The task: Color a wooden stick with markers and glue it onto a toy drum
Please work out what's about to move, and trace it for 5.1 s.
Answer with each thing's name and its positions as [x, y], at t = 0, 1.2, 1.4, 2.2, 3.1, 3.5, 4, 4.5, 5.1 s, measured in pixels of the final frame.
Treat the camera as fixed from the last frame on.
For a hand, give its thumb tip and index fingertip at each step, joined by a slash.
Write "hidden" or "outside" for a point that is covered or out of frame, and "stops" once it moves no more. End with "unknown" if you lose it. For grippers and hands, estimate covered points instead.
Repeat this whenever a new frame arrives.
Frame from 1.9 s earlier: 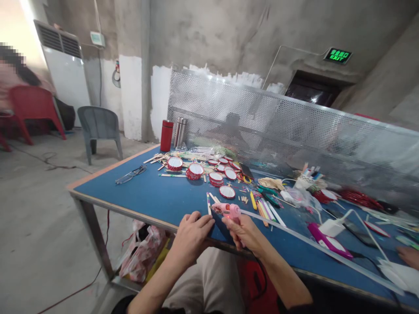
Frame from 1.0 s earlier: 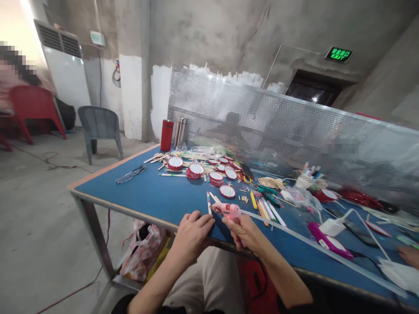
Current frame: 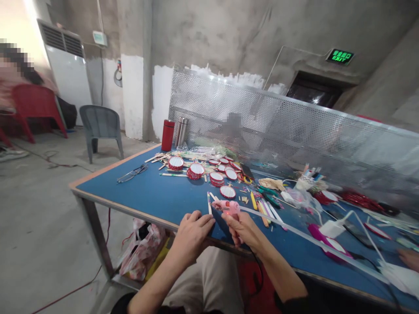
right hand: [222, 214]/[231, 233] [225, 219]/[222, 222] [225, 220]/[221, 221] [223, 216]/[231, 235] [225, 220]/[220, 215] [224, 217]/[220, 224] [226, 222]/[221, 219] [225, 218]/[223, 226] [226, 219]/[222, 216]

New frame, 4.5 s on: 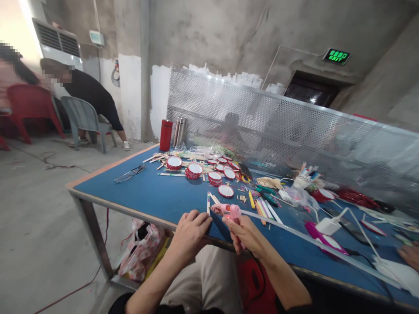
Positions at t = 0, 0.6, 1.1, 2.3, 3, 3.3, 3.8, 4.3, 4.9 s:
right hand: [222, 217]/[220, 225] [224, 218]/[220, 215] [224, 221]/[219, 214] [224, 225]/[219, 221] [222, 220]/[218, 217] [223, 222]/[218, 219] [223, 223]/[219, 221] [224, 226]/[219, 225] [224, 217]/[219, 222]

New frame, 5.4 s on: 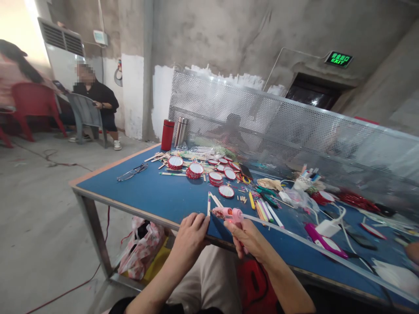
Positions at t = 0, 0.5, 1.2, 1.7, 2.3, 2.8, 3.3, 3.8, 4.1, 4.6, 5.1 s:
pink hot glue gun: [234, 215] [238, 206] [233, 203] [233, 203] [232, 203] [236, 203] [235, 203] [234, 204] [234, 204] [235, 206] [237, 205]
right hand: [225, 221]/[220, 223] [230, 208]/[234, 226] [229, 204]/[233, 221] [226, 205]/[231, 221] [226, 206]/[232, 223] [230, 205]/[234, 223] [229, 204]/[233, 222] [228, 206]/[233, 223] [228, 207]/[233, 223] [229, 209]/[234, 224] [232, 208]/[235, 223]

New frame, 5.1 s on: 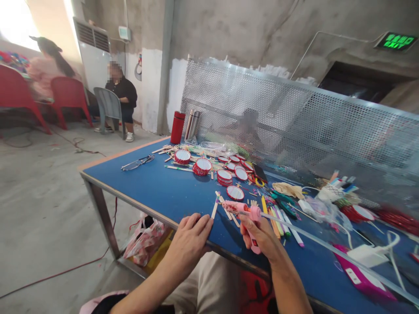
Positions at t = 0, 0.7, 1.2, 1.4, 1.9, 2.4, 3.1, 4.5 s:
right hand: [240, 215]/[242, 232] [236, 214]/[240, 234] [236, 217]/[240, 235] [235, 218]/[241, 237] [240, 216]/[244, 236] [238, 216]/[241, 235] [236, 218]/[240, 236] [236, 224]/[241, 242]

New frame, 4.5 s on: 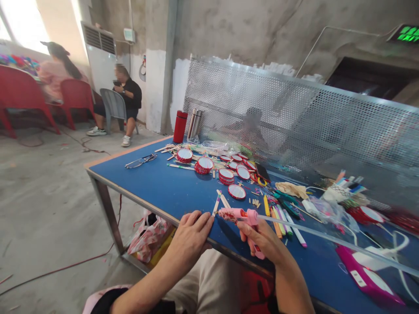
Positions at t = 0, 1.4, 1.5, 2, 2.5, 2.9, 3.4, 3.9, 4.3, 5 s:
right hand: [237, 222]/[242, 240] [237, 220]/[244, 234] [237, 220]/[242, 233] [238, 223]/[243, 235] [238, 221]/[245, 239] [238, 218]/[243, 238] [237, 221]/[242, 237] [239, 212]/[242, 230] stops

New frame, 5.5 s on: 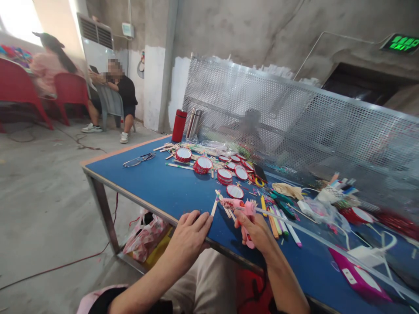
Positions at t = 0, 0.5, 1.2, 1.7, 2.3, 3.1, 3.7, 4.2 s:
pink hot glue gun: [244, 208] [243, 209] [242, 211] [242, 215] stops
right hand: [235, 210]/[237, 227] [233, 211]/[237, 230] [234, 215]/[239, 233] [235, 220]/[239, 236] [238, 218]/[242, 236] [237, 220]/[242, 236] [235, 223]/[242, 237] [235, 224]/[245, 242]

